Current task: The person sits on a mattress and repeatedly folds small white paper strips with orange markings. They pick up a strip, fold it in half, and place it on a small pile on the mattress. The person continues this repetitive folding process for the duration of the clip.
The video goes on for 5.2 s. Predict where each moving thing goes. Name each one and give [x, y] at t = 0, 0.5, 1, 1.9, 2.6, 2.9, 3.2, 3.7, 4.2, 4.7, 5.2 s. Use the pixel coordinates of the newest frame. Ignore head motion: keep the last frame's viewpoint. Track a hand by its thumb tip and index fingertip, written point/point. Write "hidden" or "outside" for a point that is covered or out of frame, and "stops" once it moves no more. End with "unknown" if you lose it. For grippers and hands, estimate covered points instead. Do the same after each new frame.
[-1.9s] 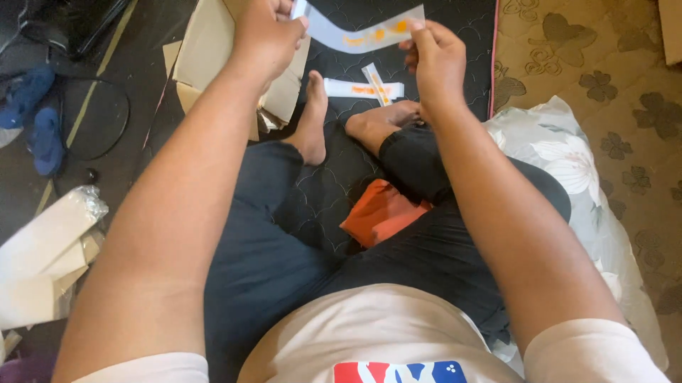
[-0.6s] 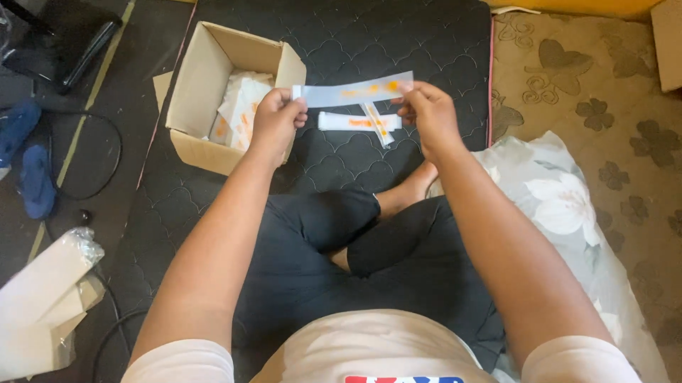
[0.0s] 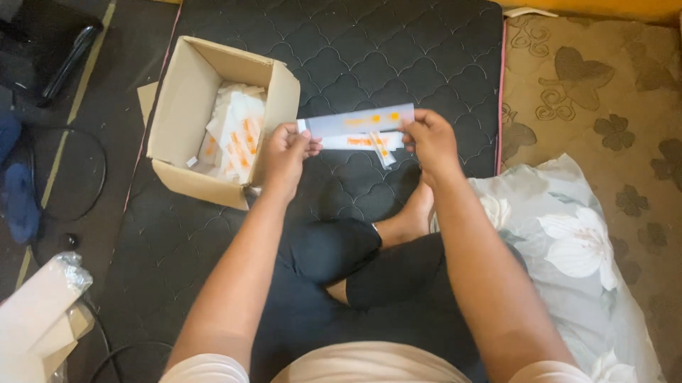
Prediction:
translucent flat strip with orange print: [356, 121] [361, 118] [360, 117] [363, 129] [344, 130] [356, 133] [348, 137] [330, 131] [334, 135] [379, 117] [371, 113]
left hand: [308, 133]/[309, 130] [321, 125]/[322, 124] [321, 121]/[322, 122] [319, 133]/[321, 132] [333, 120]/[335, 115] [342, 124]/[345, 125] [340, 127]/[342, 127] [318, 115]/[320, 117] [325, 116]/[327, 119] [342, 125]/[347, 132] [326, 125]/[325, 133]
right hand: [407, 124]/[404, 117] [405, 121]/[406, 116] [402, 119]/[404, 115] [410, 133]/[412, 128] [353, 138]/[356, 123] [360, 135]/[359, 142] [349, 147]/[351, 154] [339, 174]/[340, 172] [337, 166]/[336, 171] [369, 136]/[366, 146] [390, 111]/[381, 116]

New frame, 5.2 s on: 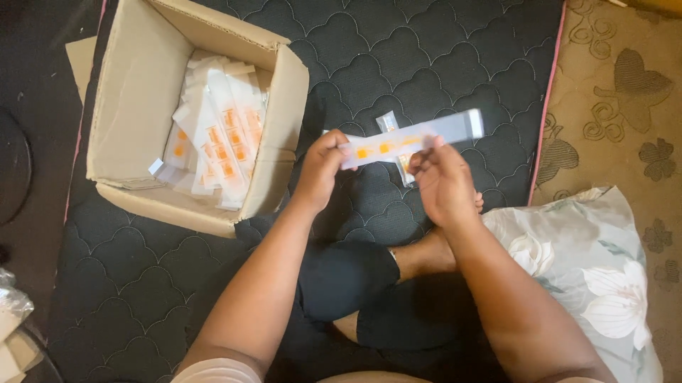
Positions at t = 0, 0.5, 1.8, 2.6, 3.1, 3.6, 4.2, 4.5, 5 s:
translucent flat strip with orange print: [411, 139] [387, 138] [381, 175] [353, 183] [372, 169] [394, 149] [381, 137] [379, 142] [373, 150]
left hand: [347, 148]/[345, 158] [322, 130]/[323, 133] [371, 156]/[375, 158] [326, 128]/[328, 133] [335, 128]/[348, 134] [367, 159]/[364, 151] [330, 137]/[329, 131] [332, 141]/[322, 126] [332, 149]/[321, 136]
right hand: [438, 141]/[423, 143] [441, 137]/[435, 127] [382, 173]/[381, 187] [362, 228]/[362, 227] [361, 204]/[358, 200] [407, 155]/[406, 161] [444, 137]/[436, 134] [436, 142]/[432, 138] [409, 179]/[427, 149]

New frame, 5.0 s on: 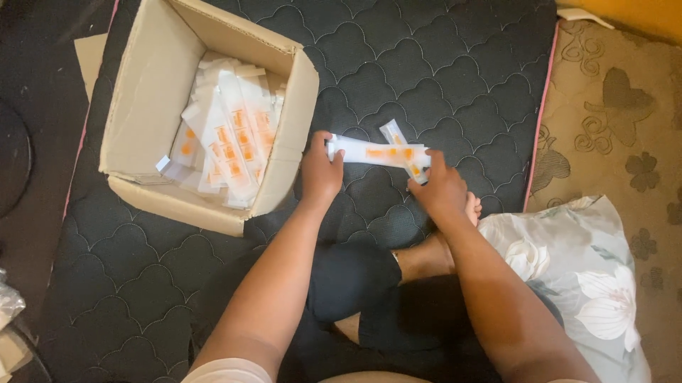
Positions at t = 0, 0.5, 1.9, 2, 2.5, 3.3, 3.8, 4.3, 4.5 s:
translucent flat strip with orange print: hidden hidden hidden hidden [196, 104] [408, 174] [409, 156] [382, 137] [384, 138]
left hand: [340, 151]/[330, 138] [339, 151]/[329, 139] [131, 110]/[142, 111] [132, 109]/[144, 111] [137, 108]/[150, 111] [398, 167]/[401, 182] [395, 159]/[390, 160] [364, 144]/[363, 145] [364, 142]/[363, 144]
right hand: [411, 183]/[429, 155] [417, 173]/[428, 148] [226, 150]/[232, 147] [232, 149]/[239, 148] [205, 135]/[214, 125] [406, 191]/[406, 182] [404, 165]/[401, 169] [443, 151]/[434, 147] [446, 152]/[437, 148]

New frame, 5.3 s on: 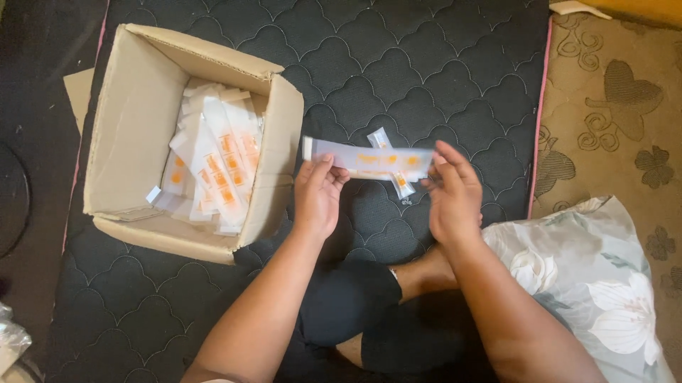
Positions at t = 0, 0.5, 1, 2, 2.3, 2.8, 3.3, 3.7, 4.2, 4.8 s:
translucent flat strip with orange print: [370, 160] [387, 184] [372, 187] [347, 178] [362, 187] [410, 177] [381, 156] [385, 156] [386, 151] [368, 174]
left hand: [332, 155]/[329, 158] [373, 175]/[375, 173] [361, 169]/[364, 173] [329, 146]/[334, 154] [349, 152]/[359, 153] [364, 182]/[368, 196] [307, 164]/[308, 177] [310, 160]/[315, 170] [304, 154]/[312, 161] [317, 160]/[326, 171]
right hand: [439, 163]/[437, 147] [389, 185]/[378, 189] [376, 192]/[372, 202] [351, 244]/[349, 239] [348, 236]/[343, 232] [396, 186]/[387, 188] [454, 160]/[432, 171] [454, 160]/[438, 174] [449, 162]/[442, 166] [427, 169]/[448, 144]

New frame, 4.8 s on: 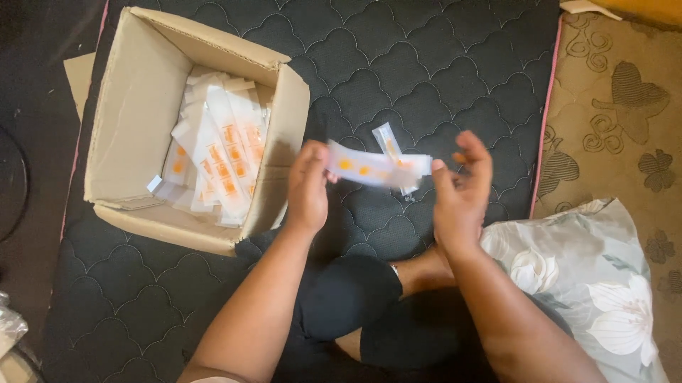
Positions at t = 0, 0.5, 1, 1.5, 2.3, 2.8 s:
translucent flat strip with orange print: [375, 169] [388, 197] [357, 204] [357, 211] [423, 189] [423, 180]
left hand: [324, 153]/[332, 164] [379, 180]/[381, 190] [329, 146]/[330, 153] [339, 148]/[340, 157] [364, 165]/[378, 181] [373, 179]/[368, 174]
right hand: [434, 165]/[457, 141] [397, 183]/[393, 194] [355, 258]/[349, 255] [353, 266]/[345, 261] [412, 185]/[390, 162] [425, 175]/[414, 148]

